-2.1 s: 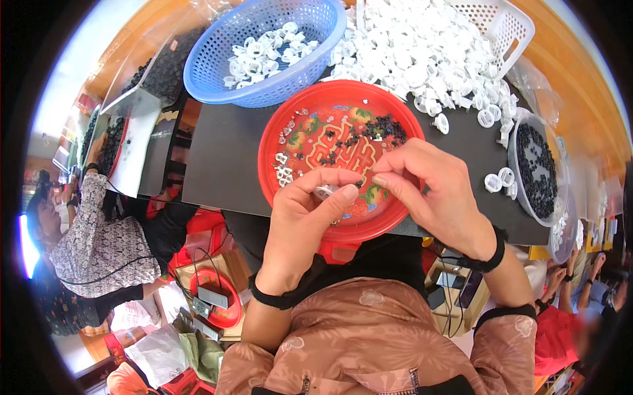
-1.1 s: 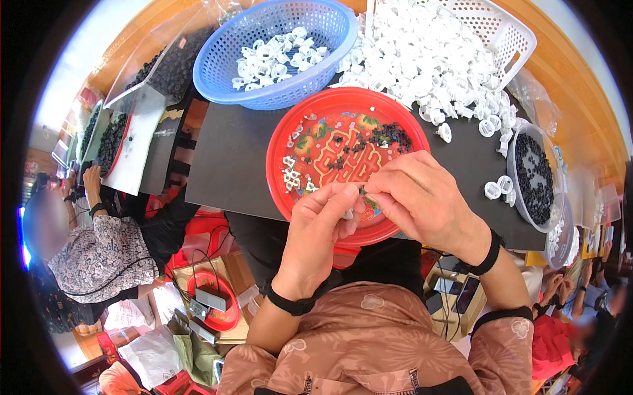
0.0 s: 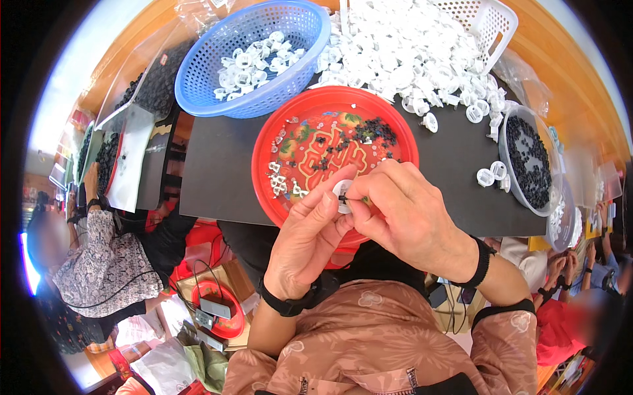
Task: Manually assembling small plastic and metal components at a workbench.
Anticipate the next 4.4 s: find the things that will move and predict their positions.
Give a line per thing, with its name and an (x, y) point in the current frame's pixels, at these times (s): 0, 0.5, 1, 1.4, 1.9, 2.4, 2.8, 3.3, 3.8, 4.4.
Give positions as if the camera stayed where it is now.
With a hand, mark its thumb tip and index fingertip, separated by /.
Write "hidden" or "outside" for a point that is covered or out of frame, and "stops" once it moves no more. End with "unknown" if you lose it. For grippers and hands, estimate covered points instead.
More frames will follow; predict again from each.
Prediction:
white round plastic cap: (430, 121) (430, 121) (430, 121) (430, 121) (430, 121) (430, 121) (430, 122) (352, 182) (334, 200) (277, 181)
left hand: (327, 191)/(349, 168) (320, 193)/(345, 171) (323, 187)/(346, 166) (326, 187)/(340, 163) (326, 187)/(329, 155) (312, 195)/(329, 173) (323, 192)/(343, 179) (336, 198)/(334, 166) (308, 198)/(324, 185) (259, 185)/(274, 171)
right hand: (358, 212)/(361, 198) (357, 207)/(362, 195) (353, 205)/(355, 189) (348, 198)/(353, 187) (345, 204)/(344, 176) (411, 79)/(421, 77) (430, 133)/(437, 119) (364, 199)/(346, 168) (343, 222)/(331, 188) (358, 183)/(359, 179)

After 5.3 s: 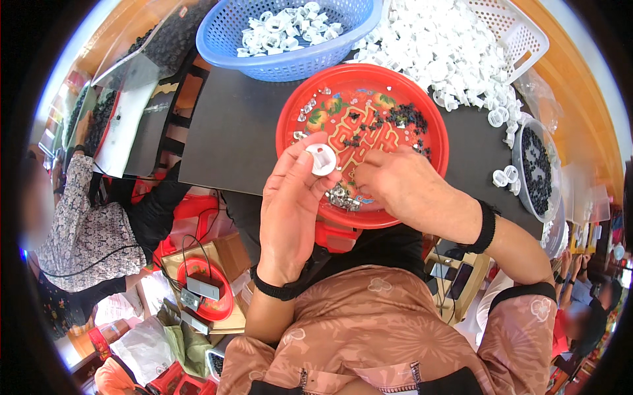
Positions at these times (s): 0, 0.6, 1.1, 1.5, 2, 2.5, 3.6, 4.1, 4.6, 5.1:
white round plastic cap: (320, 159) (357, 187) (349, 182) (362, 175) (366, 172) (366, 170) (366, 161) (359, 165) (362, 171) (322, 168)
small metal clip: hidden (366, 167) (364, 158) (374, 151) (365, 171) (365, 171) (363, 163) (356, 165) (360, 172) (346, 174)
left hand: (298, 152)/(316, 133) (348, 173)/(356, 162) (356, 172)/(358, 166) (340, 166)/(361, 155) (343, 161)/(367, 152) (345, 159)/(370, 148) (350, 167)/(363, 149) (346, 169)/(354, 147) (352, 173)/(361, 146) (310, 172)/(322, 136)
right hand: (372, 187)/(369, 182) (380, 171)/(375, 163) (378, 170)/(382, 165) (386, 163)/(394, 157) (383, 186)/(383, 177) (383, 188)/(377, 173) (367, 182)/(377, 148) (363, 184)/(375, 150) (367, 189)/(381, 158) (394, 134)/(393, 122)

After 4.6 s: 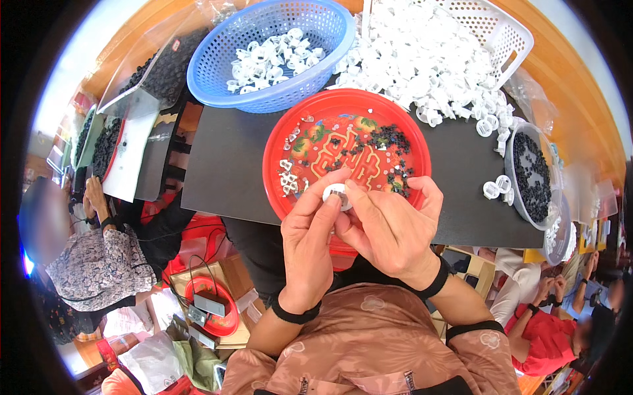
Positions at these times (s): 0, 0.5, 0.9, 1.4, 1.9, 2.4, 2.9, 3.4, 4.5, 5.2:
white round plastic cap: (337, 197) (302, 195) (315, 199) (321, 195) (329, 232) (324, 234) (322, 235) (325, 226) (341, 231) (330, 226)
small metal clip: (338, 197) (326, 199) (317, 201) hidden hidden hidden hidden hidden hidden hidden
small black plastic piece: hidden hidden hidden (349, 181) (356, 222) (352, 228) (353, 226) (350, 216) (345, 219) (344, 204)
left hand: (331, 198)/(340, 171) (292, 199)/(304, 164) (306, 201)/(324, 179) (339, 201)/(334, 181) (350, 228)/(351, 217) (345, 228)/(348, 219) (346, 228)/(350, 226) (342, 217)/(349, 211) (333, 211)/(349, 207) (336, 209)/(344, 205)
right hand: (347, 212)/(355, 183) (374, 156)/(372, 144) (359, 150)/(359, 145) (350, 181)/(351, 184) (365, 225)/(357, 235) (374, 229)/(373, 221) (371, 231)/(362, 221) (367, 220)/(363, 212) (364, 217)/(354, 210) (366, 210)/(355, 205)

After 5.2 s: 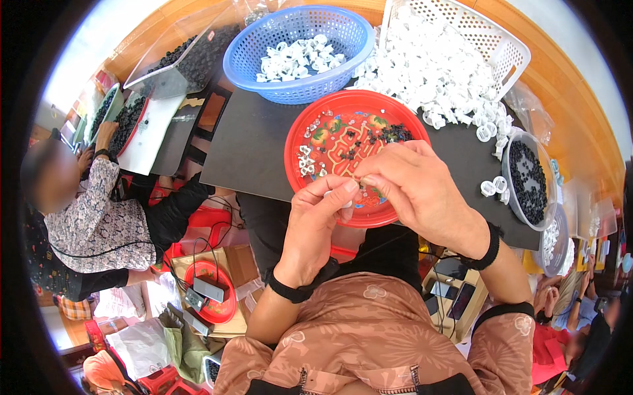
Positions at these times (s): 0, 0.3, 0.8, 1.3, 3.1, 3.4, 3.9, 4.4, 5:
white round plastic cap: (342, 200) (346, 198) (333, 190) (345, 178) (334, 209) (333, 204) hidden hidden hidden
white round plastic cap: (437, 120) (437, 120) (437, 120) (437, 120) (437, 120) (437, 120) (452, 123) (464, 126) (425, 132)
left hand: (349, 184)/(356, 184) (346, 178)/(357, 174) (351, 181)/(354, 164) (328, 167)/(346, 148) (329, 190)/(342, 173) (325, 199)/(336, 175) (326, 204)/(342, 188) (324, 208)/(337, 198) (347, 200)/(353, 185)
right hand: (375, 186)/(367, 179) (378, 184)/(382, 177) (369, 172)/(364, 173) (368, 178)/(366, 174) (339, 211)/(339, 196) (334, 221)/(328, 190) (368, 10)/outside (457, 133)/(455, 120) (435, 130)/(424, 128)

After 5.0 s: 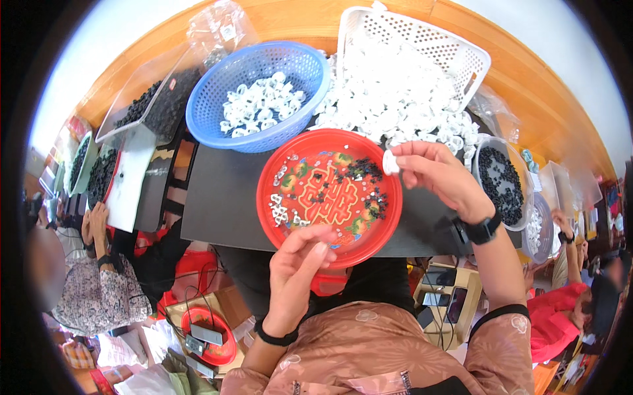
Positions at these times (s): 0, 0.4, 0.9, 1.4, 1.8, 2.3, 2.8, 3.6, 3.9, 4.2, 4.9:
white round plastic cap: (391, 162) (340, 227) (326, 226) (276, 220) (278, 227) (285, 232) (307, 235) (318, 229) (322, 230) (325, 224) (326, 223)
small metal clip: hidden hidden hidden hidden hidden hidden (324, 224) (317, 218) (319, 213) (329, 201) (327, 222)
left hand: (322, 245)/(326, 228) (330, 224)/(330, 217) (317, 232)/(311, 218) (262, 228)/(263, 214) (259, 230)/(265, 217) (272, 231)/(277, 216) (318, 235)/(317, 225) (310, 224)/(310, 214) (314, 224)/(312, 218) (315, 222)/(318, 208) (316, 228)/(317, 207)
right hand: (400, 159)/(389, 157) (358, 217)/(342, 212) (335, 220)/(331, 220) (342, 204)/(339, 202) (325, 225)/(319, 225) (337, 220)/(336, 218) (331, 227)/(329, 228) (323, 224)/(322, 225) (328, 218)/(331, 217) (339, 209)/(344, 208) (344, 235)/(343, 229)

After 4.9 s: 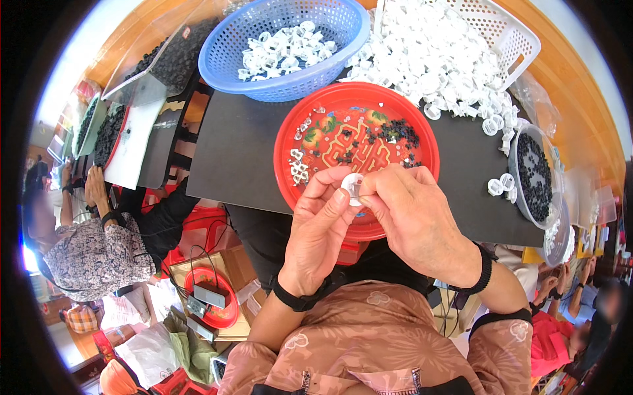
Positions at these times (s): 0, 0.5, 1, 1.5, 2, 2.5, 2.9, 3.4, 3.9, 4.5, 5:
white round plastic cap: (353, 189) (355, 190) (356, 185) (355, 194) (323, 195) (332, 198) (335, 200) (307, 190) (307, 191) (305, 191) (312, 199)
small metal clip: (356, 188) (354, 191) (357, 184) (356, 195) (325, 198) hidden hidden hidden hidden hidden hidden
small black plastic piece: hidden hidden hidden hidden hidden hidden hidden hidden hidden (330, 165) (338, 185)
left hand: (342, 193)/(345, 169) (337, 189)/(348, 172) (347, 192)/(351, 169) (347, 195)/(358, 172) (312, 195)/(322, 174) (316, 188)/(332, 181) (324, 183)/(342, 179) (293, 175)/(305, 170) (299, 176)/(312, 173) (321, 180)/(327, 166) (326, 186)/(337, 182)
right hand: (373, 204)/(373, 197) (369, 213)/(363, 178) (363, 201)/(367, 177) (366, 207)/(371, 180) (382, 145)/(379, 139) (361, 142)/(364, 135) (361, 179)/(367, 167) (383, 160)/(382, 153) (349, 155)/(351, 148) (349, 174)/(346, 166) (365, 190)/(365, 180)

